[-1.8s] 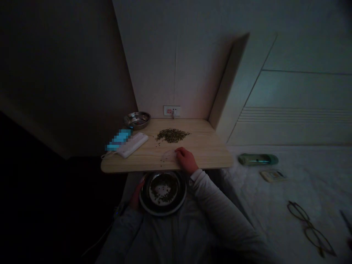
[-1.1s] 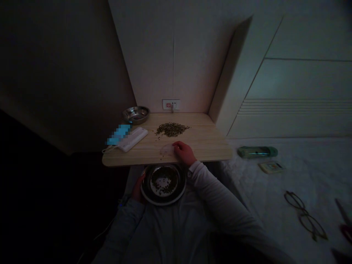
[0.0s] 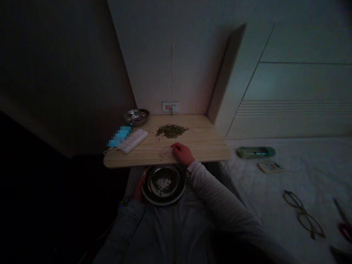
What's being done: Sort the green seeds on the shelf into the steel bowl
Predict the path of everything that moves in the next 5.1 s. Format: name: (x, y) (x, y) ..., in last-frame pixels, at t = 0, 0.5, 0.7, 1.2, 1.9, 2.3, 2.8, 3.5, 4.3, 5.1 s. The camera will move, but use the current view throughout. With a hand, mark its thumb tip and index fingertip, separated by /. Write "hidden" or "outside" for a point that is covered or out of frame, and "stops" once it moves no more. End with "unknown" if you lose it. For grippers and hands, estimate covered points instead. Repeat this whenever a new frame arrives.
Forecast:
right hand: (174, 149)/(171, 148) (168, 146)/(165, 146) (169, 146)/(165, 146) (168, 148)/(165, 149) stops

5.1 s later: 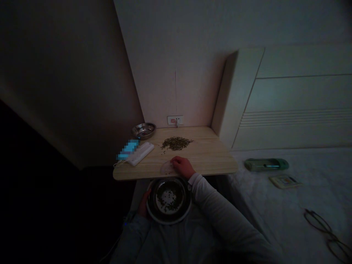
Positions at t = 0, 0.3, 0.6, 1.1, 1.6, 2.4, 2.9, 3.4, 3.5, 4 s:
clear plastic scraper: (167, 167) (167, 166) (168, 167) (167, 166) (167, 166) (166, 168) (166, 169) (166, 169) (167, 166) (177, 159)
right hand: (174, 163)/(170, 163) (174, 163)/(170, 162) (174, 163)/(170, 163) (174, 163)/(170, 162) (174, 163)/(170, 163) (173, 164)/(170, 164) (173, 164)/(170, 165) (173, 165)/(170, 165) (174, 163)/(171, 163) (185, 156)/(181, 156)

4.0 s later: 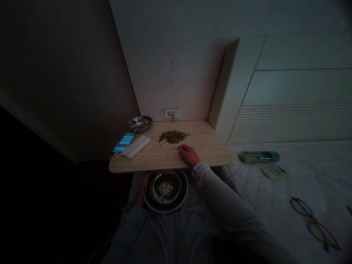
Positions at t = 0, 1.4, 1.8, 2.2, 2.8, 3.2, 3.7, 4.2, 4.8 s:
clear plastic scraper: (173, 153) (173, 155) (171, 155) (171, 156) (174, 156) (178, 158) (177, 162) (178, 156) (157, 159)
right hand: (181, 149)/(178, 149) (180, 151)/(176, 151) (179, 151)/(175, 151) (178, 152)/(173, 151) (181, 152)/(176, 152) (186, 155)/(182, 154) (185, 158)/(181, 158) (185, 153)/(183, 153) (162, 160)/(163, 158)

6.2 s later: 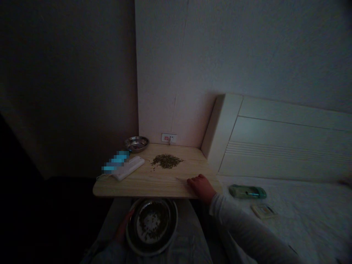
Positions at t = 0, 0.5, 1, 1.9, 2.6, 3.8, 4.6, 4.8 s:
large steel bowl: (152, 225) (152, 224) (152, 225) (152, 225) (152, 225) (144, 240) (140, 200) (141, 198)
clear plastic scraper: (183, 181) (184, 168) (184, 165) (183, 158) (184, 165) (173, 171) (162, 173) (162, 173)
left hand: (137, 211)/(138, 208) (136, 210)/(140, 206) (137, 210)/(142, 207) (136, 211)/(141, 207) (136, 211)/(139, 209) (124, 228)/(125, 230) (121, 187)/(123, 189) (117, 183)/(119, 184)
right hand: (190, 182)/(190, 182) (191, 173)/(189, 172) (191, 167)/(188, 166) (191, 158)/(189, 157) (191, 166)/(189, 164) (177, 171)/(176, 171) (168, 173)/(167, 176) (168, 173)/(167, 176)

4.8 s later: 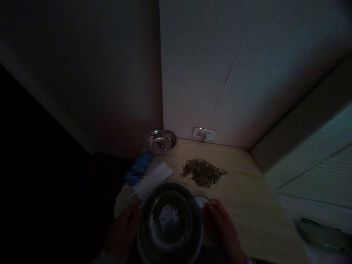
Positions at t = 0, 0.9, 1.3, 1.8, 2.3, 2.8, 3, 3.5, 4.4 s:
large steel bowl: (170, 224) (169, 224) (169, 224) (162, 242) outside (174, 244) (177, 242) (183, 238) hidden
clear plastic scraper: (201, 203) (204, 206) (205, 210) (215, 204) (215, 192) (193, 175) (193, 175) (190, 177) (186, 183)
left hand: (140, 210)/(143, 206) (133, 163)/(139, 155) (136, 207)/(135, 213) (137, 249)/(140, 246) outside outside/(155, 233) outside/(157, 231) (169, 262)/(164, 231) unknown
right hand: (211, 208)/(208, 210) (210, 208)/(208, 213) (214, 212)/(211, 214) (224, 208)/(222, 209) (220, 202)/(218, 193) (202, 179)/(199, 171) (202, 179)/(198, 170) (199, 180)/(195, 171) (196, 186)/(190, 177)

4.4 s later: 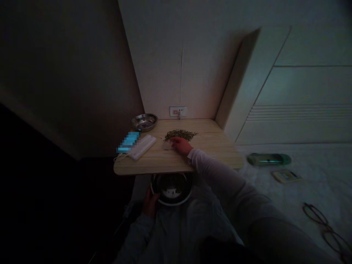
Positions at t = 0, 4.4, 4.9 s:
clear plastic scraper: (167, 145) (161, 160) (164, 163)
right hand: (174, 145)/(170, 141) (169, 157)/(164, 158) (174, 161)/(169, 162)

